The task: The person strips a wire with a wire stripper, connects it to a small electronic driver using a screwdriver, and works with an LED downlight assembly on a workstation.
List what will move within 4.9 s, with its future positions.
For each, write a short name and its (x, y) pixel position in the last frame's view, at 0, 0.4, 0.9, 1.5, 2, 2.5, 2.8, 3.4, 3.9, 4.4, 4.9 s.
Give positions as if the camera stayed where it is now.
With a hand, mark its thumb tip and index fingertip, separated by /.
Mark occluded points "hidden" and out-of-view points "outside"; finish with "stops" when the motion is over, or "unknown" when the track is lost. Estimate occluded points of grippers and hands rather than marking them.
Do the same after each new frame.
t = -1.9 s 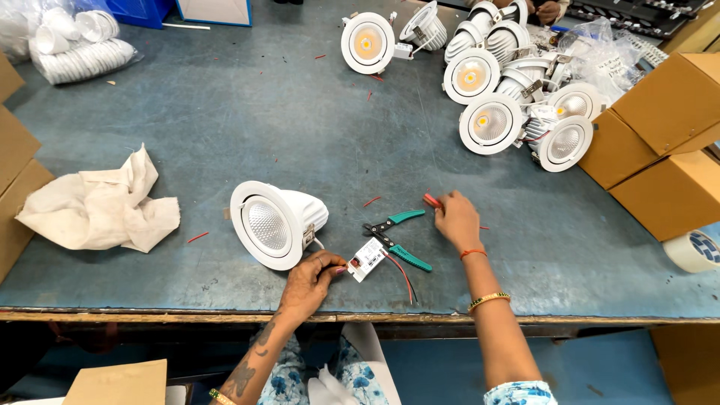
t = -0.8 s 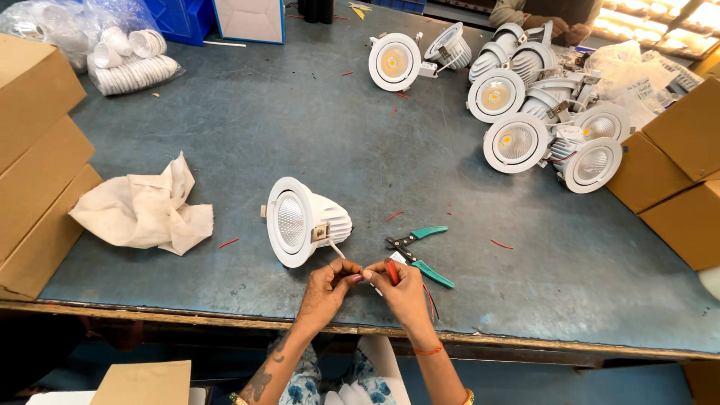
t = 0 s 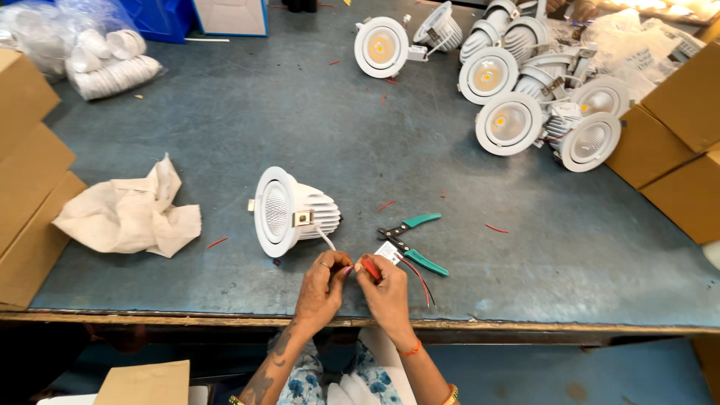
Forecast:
small white LED driver: (386, 254) (386, 254) (382, 263) (377, 260) (374, 267) stops
red-handled screwdriver: (370, 268) (373, 270) (404, 264) (369, 289) (391, 279) (396, 280) (419, 259) (411, 262) (392, 264) (390, 264) (386, 263)
left hand: (345, 268)/(345, 262) (349, 268)/(348, 262) (349, 270)/(347, 266) (348, 270)/(348, 267) (350, 274)/(350, 269) (358, 283)/(357, 278) stops
right hand: (359, 266)/(362, 263) (361, 267)/(364, 263) (382, 273)/(395, 248) (361, 278)/(363, 268) (368, 284)/(383, 262) (386, 284)/(388, 265) (418, 263)/(414, 256) (418, 261)/(420, 240) (399, 264)/(399, 246) (395, 264)/(395, 246) (393, 264)/(390, 247)

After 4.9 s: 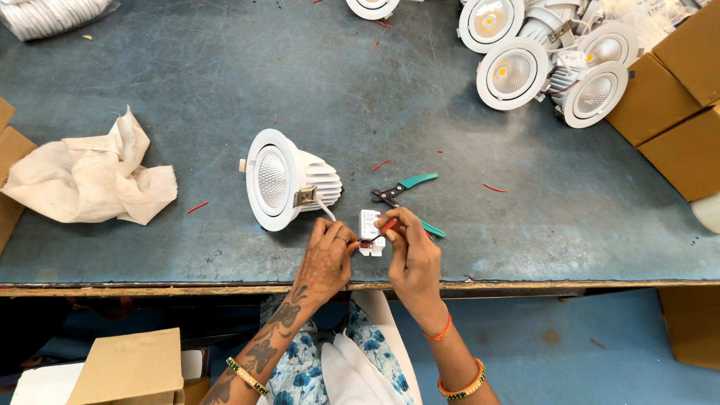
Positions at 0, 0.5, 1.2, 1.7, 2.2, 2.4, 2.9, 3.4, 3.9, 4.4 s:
red-handled screwdriver: (386, 228) (387, 228) (399, 229) (393, 232) (390, 231) (390, 230) (426, 237) (380, 237) (381, 227) (384, 241)
left hand: (353, 247)/(352, 243) (354, 246)/(355, 242) (354, 245)/(356, 239) (354, 246)/(356, 241) (354, 245)/(356, 241) (356, 245)/(357, 240) (359, 243)/(360, 238) (355, 240)/(359, 233) (352, 235)/(357, 229) (357, 231)/(357, 227)
right hand: (393, 230)/(391, 211) (392, 228)/(391, 212) (405, 230)/(405, 213) (399, 234)/(399, 215) (397, 232)/(396, 213) (397, 232)/(396, 215) (406, 232)/(405, 218) (376, 235)/(372, 231) (367, 225)/(373, 225) (375, 233)/(371, 226)

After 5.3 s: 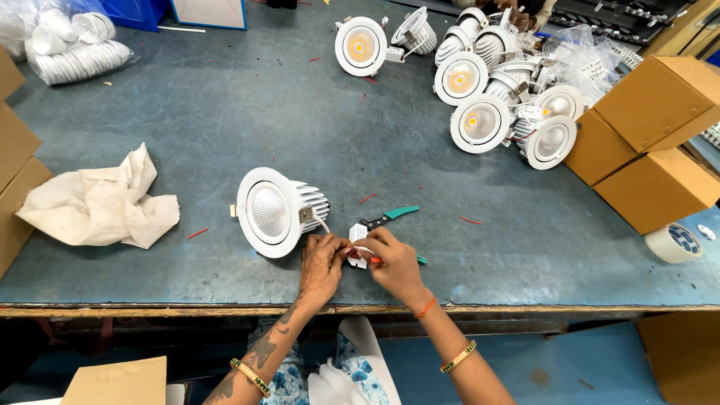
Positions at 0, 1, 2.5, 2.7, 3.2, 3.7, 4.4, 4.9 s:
white LED downlight with cable: (280, 211) (281, 203) (283, 206) (284, 206) (286, 204) (285, 205) (283, 204) (273, 185)
small white LED driver: (359, 244) (364, 229) (362, 232) (363, 230) (364, 229) (360, 231) (358, 230) (367, 227)
red-handled screwdriver: (375, 261) (378, 248) (375, 251) (378, 250) (377, 244) (378, 247) (374, 249) (387, 241)
left hand: (349, 252)/(350, 249) (354, 242)/(353, 238) (341, 243)/(345, 238) (341, 242)/(345, 239) (348, 242)/(351, 239) (351, 244)/(350, 239) (343, 239)/(342, 237) (309, 228)/(309, 228)
right hand: (363, 254)/(359, 245) (365, 241)/(366, 236) (366, 249)/(358, 238) (365, 243)/(364, 235) (360, 242)/(362, 234) (364, 242)/(365, 233) (360, 243)/(357, 233) (376, 235)/(374, 228)

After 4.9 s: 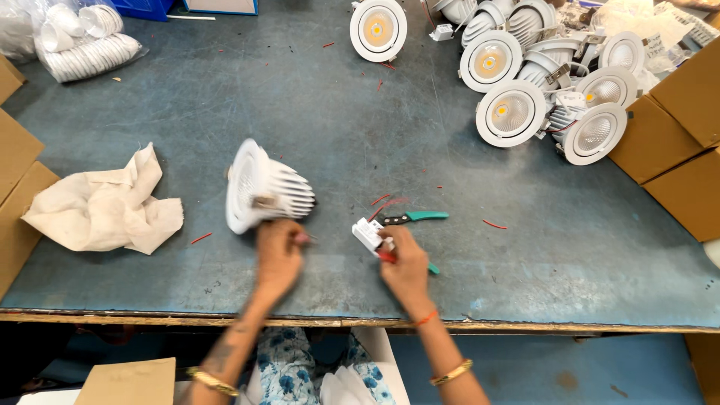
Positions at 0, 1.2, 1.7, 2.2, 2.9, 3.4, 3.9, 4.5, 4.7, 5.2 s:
white LED downlight with cable: (268, 189) (253, 215) (254, 216) (251, 212) (266, 210) (267, 208) stops
small white LED driver: (369, 235) (350, 238) stops
red-handled screwdriver: (387, 256) (365, 270) (365, 268) (355, 263) (360, 264) (471, 232) stops
teal-handled wire stripper: (409, 227) (409, 227) (409, 227) (409, 227) (409, 227) (403, 228) (413, 221) (349, 268) (346, 269) (343, 267)
left hand: (307, 235)/(307, 235) (328, 248)/(327, 247) (332, 249)/(332, 250) (331, 248)/(329, 246) (333, 249)/(332, 246) (333, 248)/(334, 246) (330, 245)/(331, 243) (322, 241)/(324, 237) stops
right hand: (379, 245)/(376, 237) (350, 256)/(347, 237) (341, 260)/(347, 245) (342, 252)/(344, 249) (356, 246)/(363, 240) (412, 253)/(424, 203) (418, 240)/(425, 205) (340, 288)/(366, 248) (334, 286)/(365, 246) (333, 283)/(362, 248)

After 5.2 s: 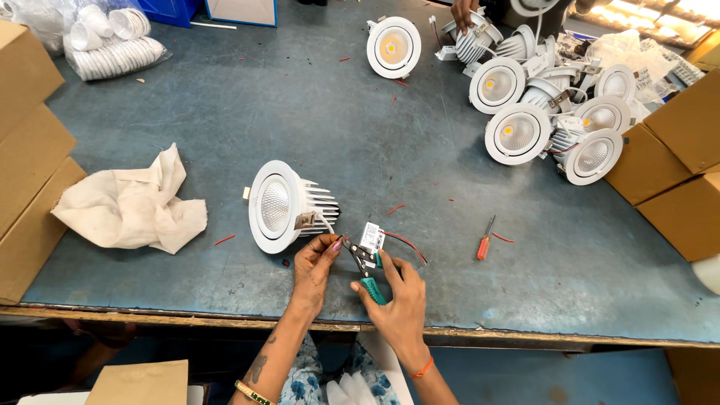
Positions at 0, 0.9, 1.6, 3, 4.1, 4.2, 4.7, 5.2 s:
teal-handled wire stripper: (367, 269) (369, 270) (370, 270) (454, 233) stops
right hand: (353, 286)/(381, 253) (357, 283)/(380, 260) (357, 283)/(377, 258) (362, 247)/(360, 238) (362, 237)/(361, 256) (372, 236)/(365, 250) (358, 251)/(354, 239) (356, 244)/(358, 241)

